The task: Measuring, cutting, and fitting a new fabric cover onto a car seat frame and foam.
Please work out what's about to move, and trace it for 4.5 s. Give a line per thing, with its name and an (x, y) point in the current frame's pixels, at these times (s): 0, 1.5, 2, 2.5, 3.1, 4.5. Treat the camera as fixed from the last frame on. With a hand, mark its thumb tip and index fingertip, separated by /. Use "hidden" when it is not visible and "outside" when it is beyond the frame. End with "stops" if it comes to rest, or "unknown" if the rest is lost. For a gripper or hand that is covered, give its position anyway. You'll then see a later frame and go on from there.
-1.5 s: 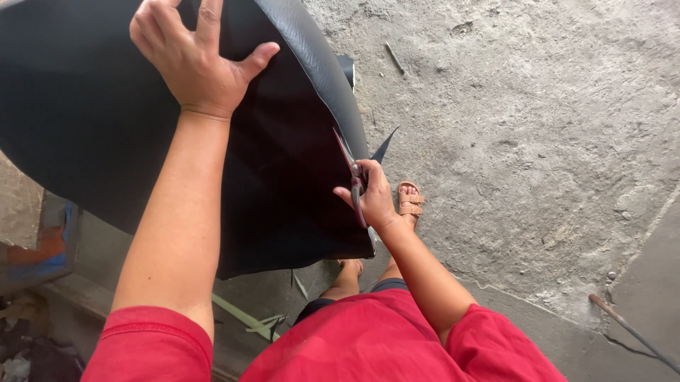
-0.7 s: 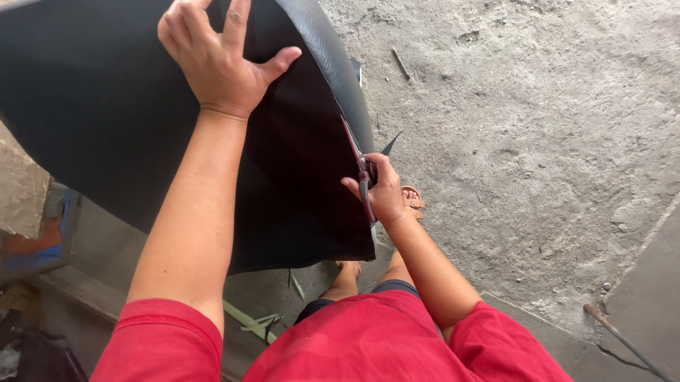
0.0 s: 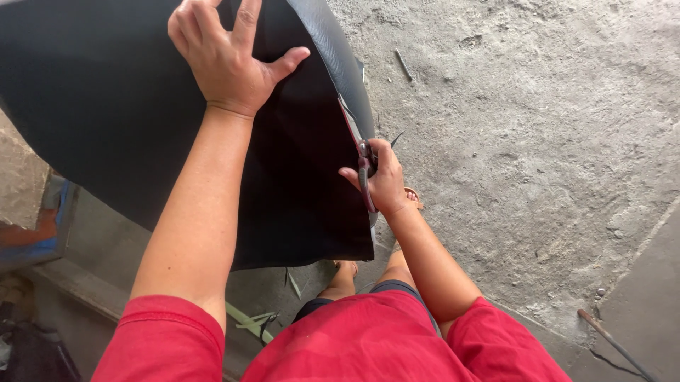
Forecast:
large scissors with dark red handles: (362, 157) (417, 161) outside (295, 23) (301, 29) outside
left hand: (307, 53)/outside (306, 53)/outside (287, 71)/(242, 18) (172, 88)/(133, 71) (103, 89)/(52, 96) (44, 18)/(40, 32)
right hand: (343, 171)/(367, 146) (394, 163)/(417, 151) (264, 32)/outside (268, 57)/(295, 0) (275, 66)/(296, 6) outside

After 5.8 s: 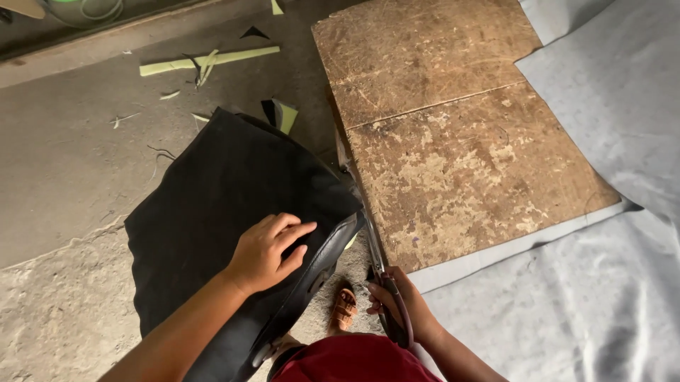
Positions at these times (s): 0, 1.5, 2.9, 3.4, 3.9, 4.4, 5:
large scissors with dark red handles: (382, 276) (323, 148) (392, 292) (393, 296) (387, 289) (390, 286) (389, 275)
left hand: (304, 244)/(312, 224) (370, 289)/(369, 257) (348, 260)/(361, 241) (357, 265)/(368, 249) stops
right hand: (370, 288)/(377, 283) (324, 160)/(329, 147) (378, 292)/(382, 282) (385, 303)/(388, 292) (378, 295)/(383, 289) (381, 294)/(386, 287) (382, 288)/(389, 279)

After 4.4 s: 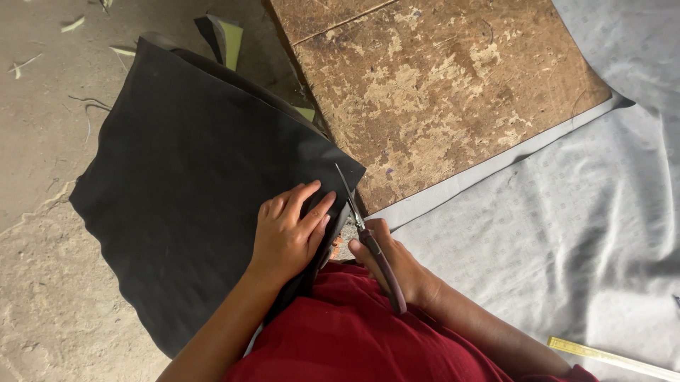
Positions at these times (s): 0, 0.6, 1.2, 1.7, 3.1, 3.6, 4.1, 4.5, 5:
large scissors with dark red handles: (363, 231) (361, 219) (354, 219) (359, 202) (337, 148) (321, 133) (305, 122) (331, 105) (370, 221)
left hand: (326, 217)/(336, 196) (327, 215)/(338, 195) (305, 197)/(302, 173) (326, 195)/(312, 175) (336, 194)/(328, 170) (334, 192)/(325, 169) (333, 193)/(325, 170) (331, 194)/(323, 166) (327, 194)/(303, 162)
right hand: (353, 243)/(359, 232) (354, 235)/(363, 222) (335, 242)/(360, 228) (345, 221)/(363, 210) (326, 170)/(345, 154) (310, 152)/(329, 140) (284, 140)/(315, 130) (306, 122)/(332, 117) (362, 241)/(367, 224)

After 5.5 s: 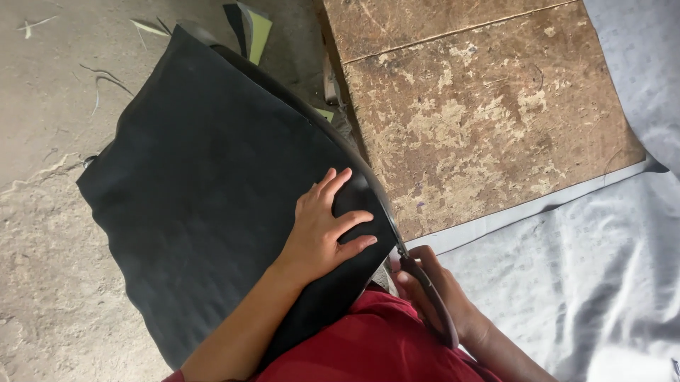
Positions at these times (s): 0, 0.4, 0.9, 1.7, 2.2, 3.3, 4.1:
large scissors with dark red handles: (405, 257) (401, 244) (404, 231) (389, 283) (383, 296) (396, 286) (387, 259)
left hand: (375, 239)/(370, 217) (374, 240)/(363, 207) (374, 241)/(363, 211) (356, 247)/(361, 232) (363, 265)/(370, 245) stops
right hand: (398, 276)/(406, 269) (393, 263)/(404, 255) (398, 243)/(406, 243) (379, 295)/(385, 275) (375, 306)/(373, 303) (384, 300)/(390, 294) (370, 271)/(387, 258)

